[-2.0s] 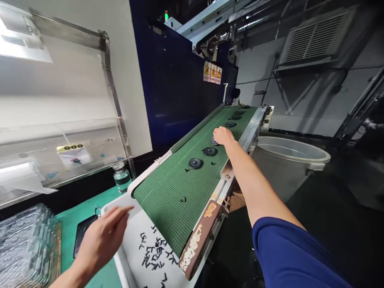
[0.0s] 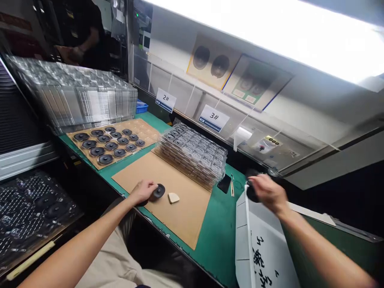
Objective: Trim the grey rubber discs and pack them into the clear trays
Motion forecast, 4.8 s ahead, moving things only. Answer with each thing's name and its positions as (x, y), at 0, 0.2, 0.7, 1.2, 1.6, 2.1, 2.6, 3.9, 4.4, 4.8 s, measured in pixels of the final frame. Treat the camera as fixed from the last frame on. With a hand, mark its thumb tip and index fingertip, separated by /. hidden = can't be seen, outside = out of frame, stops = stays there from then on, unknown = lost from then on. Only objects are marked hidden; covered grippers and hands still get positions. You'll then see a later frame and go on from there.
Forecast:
grey rubber disc: (142, 201) (143, 202) (144, 206) (139, 242) (131, 235) (119, 236) (125, 243) (119, 252) (121, 258) (121, 258)
grey rubber disc: hidden (186, 191) (169, 182) stops
grey rubber disc: hidden (185, 175) (177, 176) stops
cream trimming pad: (173, 198) (173, 198) (173, 198) (173, 198) (173, 198) (174, 210) (130, 254) (130, 250) (137, 243) (119, 250)
left hand: (158, 184)/(155, 184) (161, 190)/(158, 190) (158, 187)/(158, 188) (139, 224)/(147, 223) (129, 235)/(140, 216) (118, 238)/(128, 214) (126, 247)/(134, 220) (124, 227)/(134, 232) (125, 232)/(136, 237) (128, 232)/(131, 247)

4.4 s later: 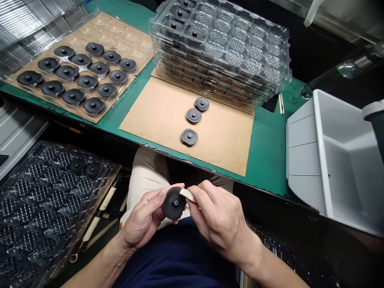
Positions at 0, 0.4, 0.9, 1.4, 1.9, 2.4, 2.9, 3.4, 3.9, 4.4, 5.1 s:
grey rubber disc: (174, 203) (173, 203) (167, 193) (167, 188) (165, 189) (159, 186) (159, 194) (162, 191) (156, 185) (161, 204) (154, 184)
cream trimming pad: (187, 194) (172, 207) (184, 193) (178, 184) (161, 196) (171, 199) (173, 193) (171, 182) (171, 195) (165, 192) (175, 188)
left hand: (168, 190)/(183, 188) (172, 188)/(183, 201) (158, 182)/(173, 178) (156, 180)/(168, 175) (161, 183)/(172, 182) (149, 186)/(157, 169) (151, 184)/(164, 176) (154, 185)/(165, 176) (149, 190)/(152, 170) (157, 186)/(171, 190) (155, 201)/(149, 171)
right hand: (191, 203)/(185, 198) (184, 211)/(175, 203) (186, 196)/(183, 196) (176, 195)/(172, 192) (168, 201)/(163, 196) (173, 197)/(172, 199) (174, 197)/(177, 200) (171, 190)/(171, 191) (171, 194)/(176, 200) (172, 199)/(169, 195) (170, 195)/(178, 204)

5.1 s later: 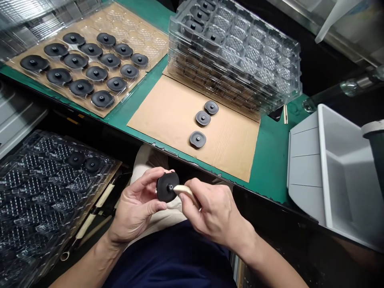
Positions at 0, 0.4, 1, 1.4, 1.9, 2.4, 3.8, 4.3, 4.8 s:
grey rubber disc: (169, 187) (173, 190) (178, 190) (178, 198) (176, 203) (177, 183) (219, 186) (217, 180) (213, 180)
cream trimming pad: (184, 190) (181, 198) (188, 195) (185, 191) (168, 202) (183, 194) (245, 147) stops
left hand: (170, 204)/(163, 172) (167, 199)/(166, 171) (167, 194)/(170, 173) (165, 194)/(175, 180) (165, 190)/(177, 184) (171, 197)/(164, 169) (199, 171)/(205, 169) (179, 164)/(201, 163) (188, 171)/(198, 166)
right hand: (183, 198)/(191, 208) (185, 201)/(193, 208) (188, 199)/(197, 206) (184, 197)/(193, 202) (182, 204)/(180, 202) (185, 197)/(189, 205) (244, 147)/(244, 153) stops

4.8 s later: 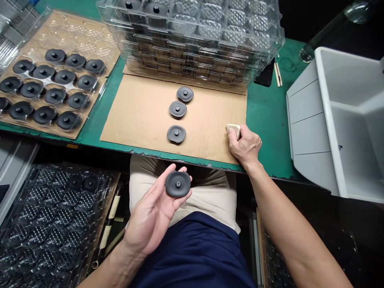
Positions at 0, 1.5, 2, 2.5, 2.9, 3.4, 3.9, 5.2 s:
grey rubber disc: (178, 184) (64, 212) (51, 186) (49, 182) stops
grey rubber disc: (176, 134) (176, 134) (176, 134) (176, 134) (177, 135) (190, 174) (159, 172) (171, 199)
cream trimming pad: (233, 130) hidden hidden (230, 132) (230, 129) (198, 164) (186, 169) (184, 189)
left hand: (161, 176)/(175, 166) (72, 201)/(73, 201) (44, 182)/(37, 183) (105, 169)/(111, 162) (182, 144)/(174, 122) (185, 182)/(192, 152) (158, 190)/(151, 153) (154, 189)/(168, 176)

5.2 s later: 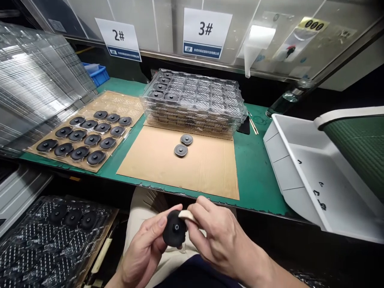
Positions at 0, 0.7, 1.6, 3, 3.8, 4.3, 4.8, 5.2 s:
grey rubber disc: (175, 229) (172, 239) (168, 235) (164, 237) (160, 217) (163, 221) (163, 226) (164, 223)
cream trimming pad: (187, 215) (172, 227) (161, 230) (162, 223) (170, 220) (171, 232) (173, 234) (179, 216)
left hand: (164, 214)/(174, 205) (169, 215)/(182, 220) (167, 212)/(177, 222) (162, 213)/(173, 220) (149, 221)/(152, 199) (152, 216)/(161, 200) (154, 214)/(165, 207) (156, 213)/(165, 205)
right hand: (192, 226)/(194, 236) (187, 231)/(184, 232) (173, 233)/(164, 225) (169, 232)/(166, 225) (173, 224)/(183, 234) (177, 227)/(186, 235) (178, 230)/(188, 237) (181, 225)/(189, 233)

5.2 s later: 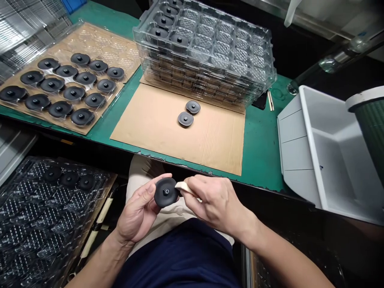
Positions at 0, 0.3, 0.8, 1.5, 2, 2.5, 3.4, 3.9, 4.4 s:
grey rubber disc: (166, 192) (168, 192) (171, 201) (167, 201) (165, 183) (170, 189) (188, 184) (196, 188) (192, 188)
cream trimming pad: (184, 187) (182, 189) (179, 194) (167, 196) (176, 192) (185, 183) (220, 140) stops
left hand: (158, 183)/(167, 175) (159, 183)/(167, 175) (164, 188)/(176, 184) (160, 188)/(170, 181) (168, 200)/(153, 169) (168, 200)/(160, 169) (193, 185)/(187, 167) (202, 185)/(195, 171) (183, 173)/(194, 173)
right hand: (186, 196)/(194, 204) (185, 193)/(192, 199) (181, 198)/(187, 200) (178, 200)/(178, 199) (177, 196)/(187, 209) (186, 186)/(194, 194) (220, 142)/(222, 149) stops

